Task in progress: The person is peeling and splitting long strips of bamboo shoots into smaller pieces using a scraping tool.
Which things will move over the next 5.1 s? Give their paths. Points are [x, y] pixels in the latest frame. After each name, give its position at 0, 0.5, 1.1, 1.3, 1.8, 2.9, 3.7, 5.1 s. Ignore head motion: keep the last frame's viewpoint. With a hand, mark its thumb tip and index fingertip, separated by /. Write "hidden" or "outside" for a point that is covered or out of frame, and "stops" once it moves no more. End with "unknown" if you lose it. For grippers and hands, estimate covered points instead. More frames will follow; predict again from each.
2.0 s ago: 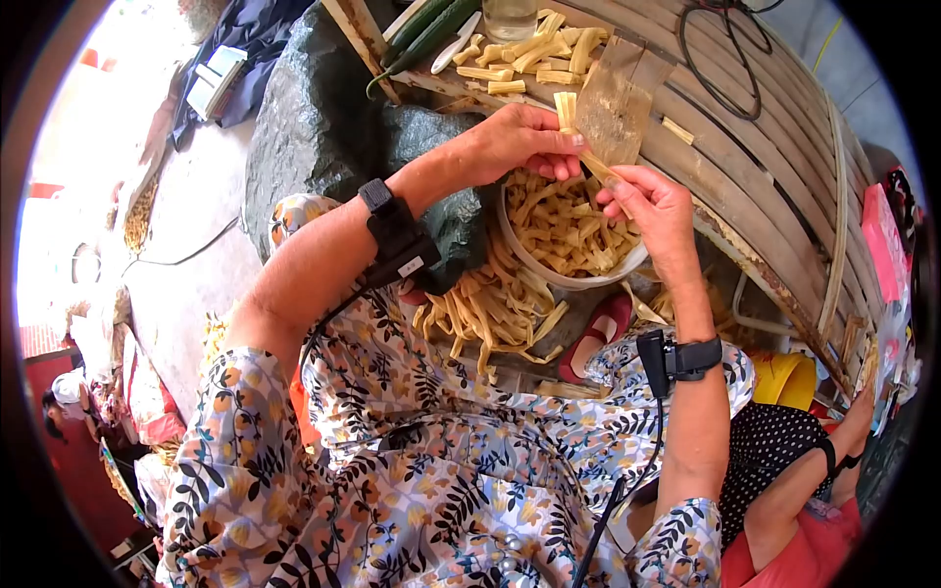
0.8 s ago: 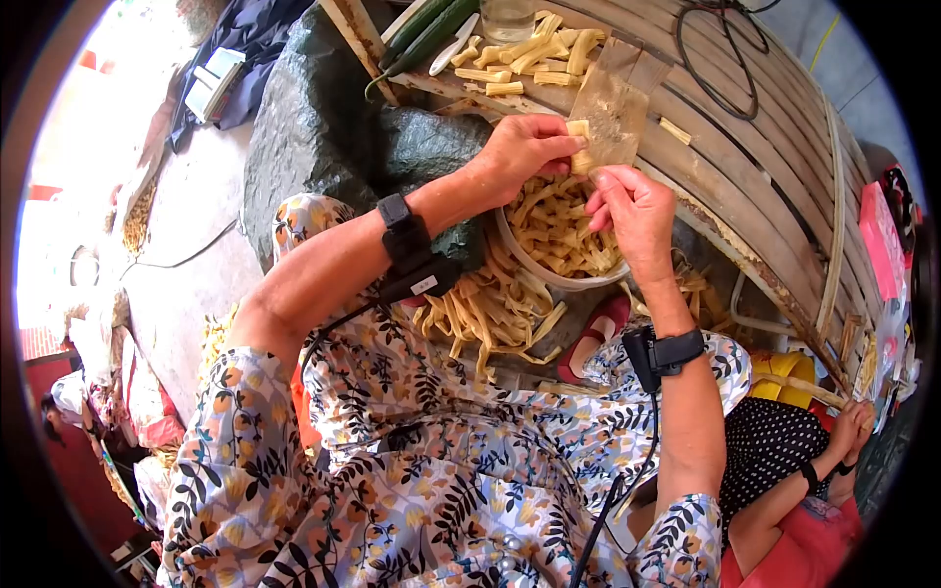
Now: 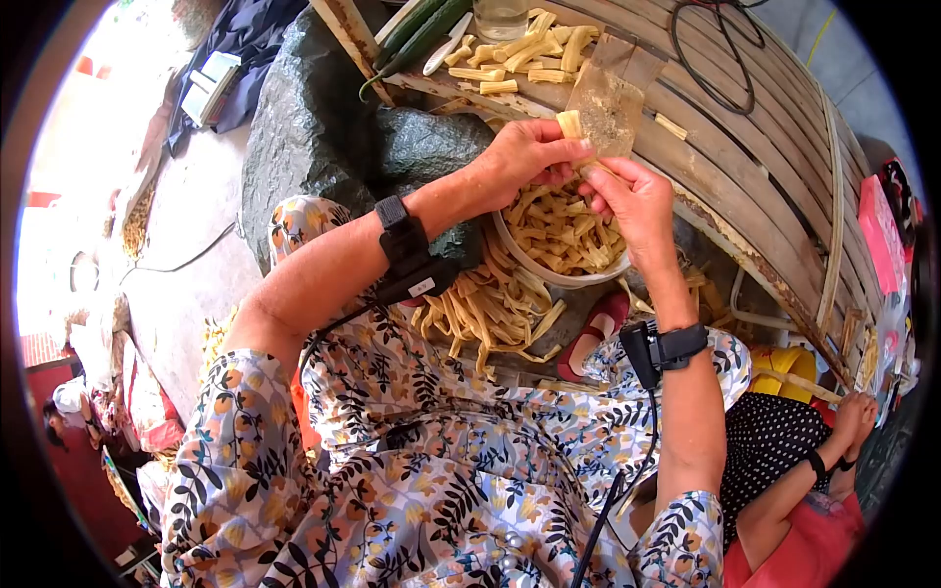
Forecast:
short pale yellow bamboo shoot strip: [585, 154] [586, 175] [590, 169] [586, 172] [610, 145] [615, 68] [573, 120] hidden
left hand: [584, 147]/[579, 158] [576, 161]/[575, 162] [579, 157]/[582, 158] [593, 180]/[594, 169] [592, 151]/[593, 144] [593, 65]/[592, 61] [555, 75]/[578, 116] [503, 219]/[500, 220]
right hand: [592, 169]/[585, 165] [600, 184]/[594, 178] [604, 168]/[597, 167] [599, 166]/[588, 173] [635, 139]/[628, 135] [647, 78]/[642, 75] [666, 24]/[659, 9] [461, 302]/[470, 299]

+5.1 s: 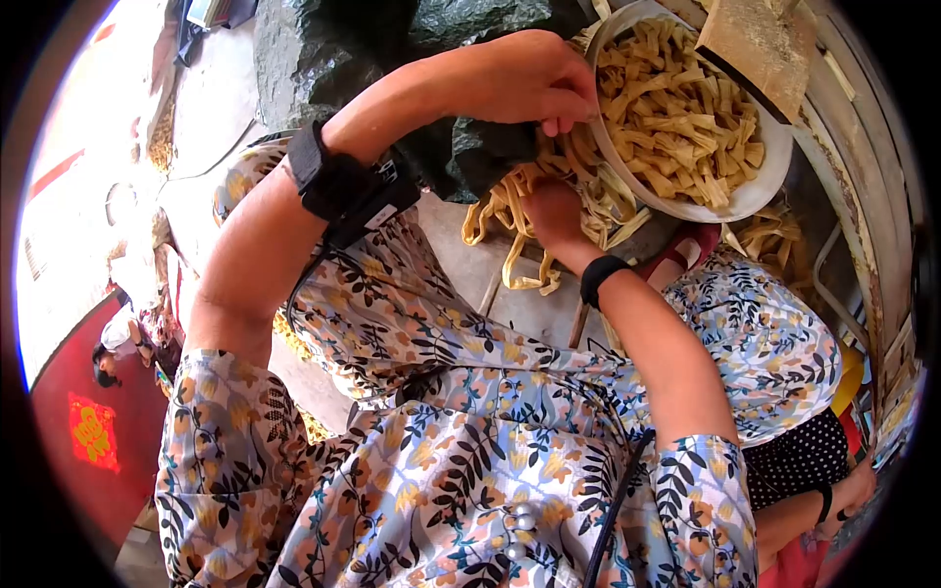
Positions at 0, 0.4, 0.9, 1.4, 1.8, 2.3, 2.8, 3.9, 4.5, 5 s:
long pale yellow bamboo shoot strip: hidden hidden [660, 173] [760, 169] [650, 217] [730, 124] [739, 91] [739, 111] [718, 152] [759, 159]
left hand: [588, 115]/[582, 113] [601, 119]/[593, 119] [782, 134]/[780, 136] outside [724, 252]/[747, 182] [635, 173]/[652, 112] [713, 78]/[709, 96] [731, 94]/[709, 120] [711, 91]/[699, 89] [769, 165]/[764, 192]
right hand: [521, 196]/[532, 193] [520, 184]/[527, 186] [812, 101]/[801, 47] [802, 358]/[786, 339] [704, 205]/[712, 215] [830, 259]/[822, 267] [787, 128]/[767, 106] [778, 138]/[749, 143] [706, 210]/[676, 197] [735, 171]/[727, 124]

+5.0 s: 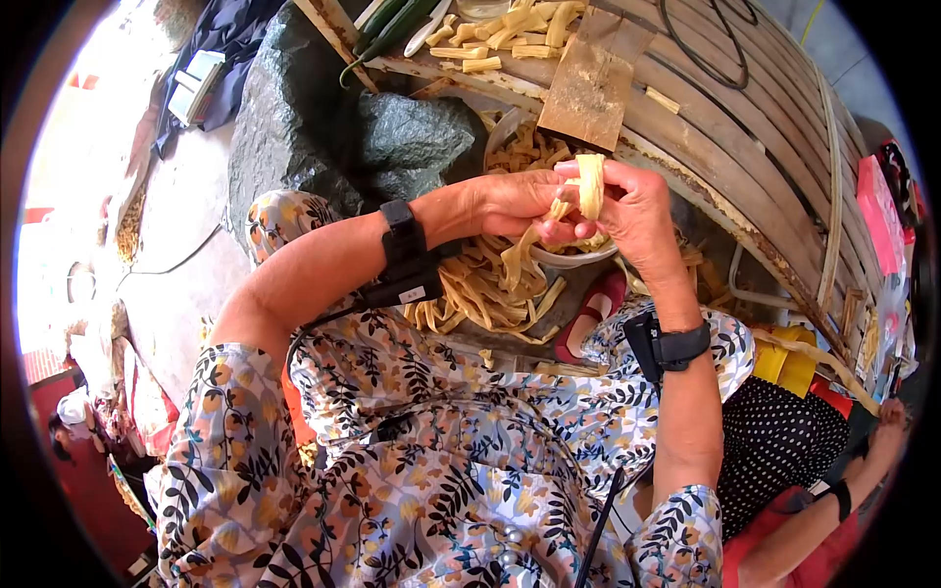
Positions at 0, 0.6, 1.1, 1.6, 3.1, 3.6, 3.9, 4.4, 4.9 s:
long pale yellow bamboo shoot strip: [588, 185] [588, 170] [597, 155] [592, 166] [486, 123] [488, 116] [480, 134] [499, 180] [608, 158]
left hand: [595, 185]/[603, 206] [582, 149]/[577, 156] [588, 136]/[596, 151] [578, 172]/[581, 194] [567, 35]/[563, 49] [568, 26]/[563, 40] [544, 40]/[540, 52] [595, 114]/[588, 132] [584, 160]/[590, 145]
right hand: [569, 194]/[565, 174] [571, 168]/[572, 167] [658, 139]/[651, 134] [607, 154]/[602, 148] [650, 63]/[641, 61] [648, 49]/[642, 48] [638, 80]/[636, 79] [627, 126]/[622, 112] [630, 122]/[619, 128]

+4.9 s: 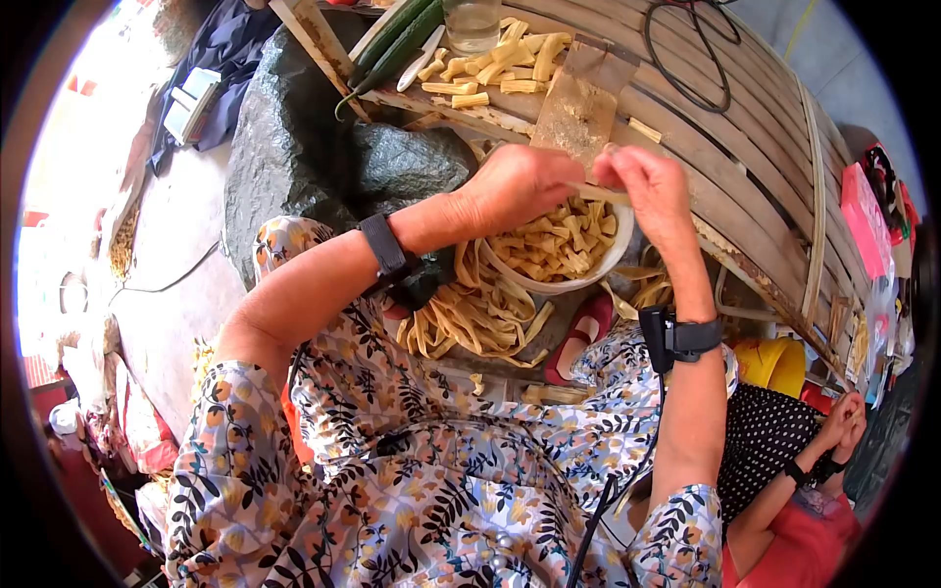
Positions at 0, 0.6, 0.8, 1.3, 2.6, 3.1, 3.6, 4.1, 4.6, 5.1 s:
long pale yellow bamboo shoot strip: [591, 191] [573, 186] [577, 193] [580, 177] [585, 177] [577, 174] [582, 92] [476, 164] [596, 188] [588, 183]
left hand: [569, 194]/[574, 179] [577, 188]/[583, 216] [575, 199]/[592, 224] [563, 161]/[570, 167] [564, 178]/[568, 204] [558, 166]/[555, 191] [562, 91]/[559, 106] [552, 78]/[548, 85] [590, 200]/[591, 182] [549, 157]/[548, 175]
right hand: [611, 156]/[602, 162] [587, 172]/[563, 162] [565, 199]/[562, 178] [571, 177]/[571, 183] [591, 178]/[587, 173] [604, 164]/[604, 161] [629, 97]/[630, 100] [621, 104]/[621, 106] [609, 156]/[605, 156] [588, 213]/[558, 198]

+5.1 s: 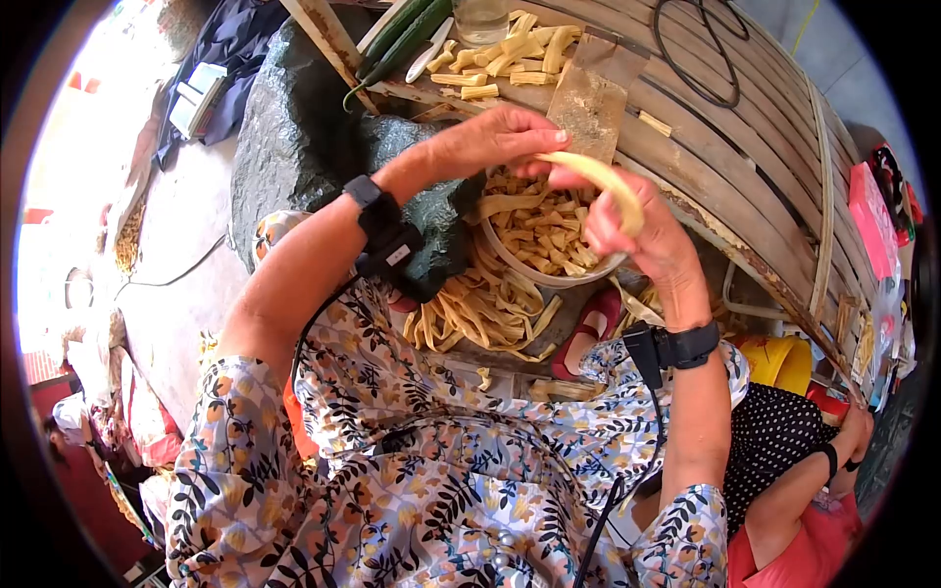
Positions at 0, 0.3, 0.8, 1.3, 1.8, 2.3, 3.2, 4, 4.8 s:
long pale yellow bamboo shoot strip: [600, 173] [588, 184] [587, 168] [574, 181] [597, 174] [589, 164] [589, 127] [593, 66] [605, 200]
left hand: [559, 147]/[558, 166] [574, 179]/[596, 224] [577, 151]/[575, 154] [578, 161]/[573, 160] [580, 171]/[582, 187] [568, 159]/[569, 180] [569, 133]/[568, 148] [568, 67]/[567, 70] [604, 206]/[609, 187]
right hand: [600, 204]/[569, 188] [573, 190]/[568, 167] [583, 177]/[582, 177] [592, 174]/[588, 174] [617, 160]/[614, 162] [606, 161]/[596, 157] [636, 125]/[627, 125] [629, 77]/[625, 80] [605, 166]/[601, 177]

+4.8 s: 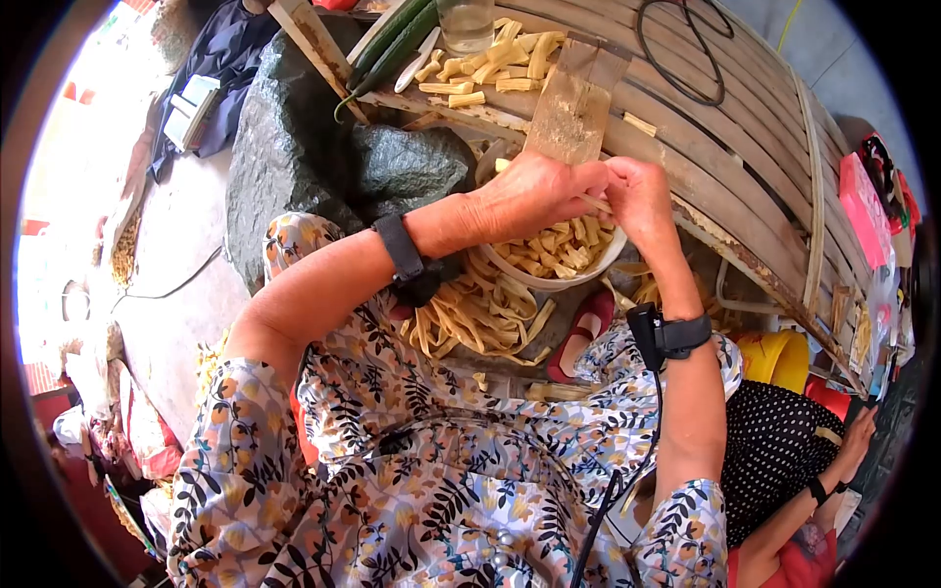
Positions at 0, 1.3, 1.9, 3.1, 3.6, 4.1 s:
long pale yellow bamboo shoot strip: [591, 201] [592, 175] [583, 161] [574, 175] [569, 179] [570, 157]
left hand: [590, 207]/[594, 188] [583, 170]/[594, 186] [575, 163]/[564, 159] [555, 170]/[544, 196] [550, 172]/[539, 199] [546, 156]/[542, 182]
right hand: [590, 168]/[587, 179] [596, 175]/[598, 146] [580, 174]/[580, 165] [624, 151]/[614, 156] [595, 171]/[588, 155] [609, 156]/[596, 152]

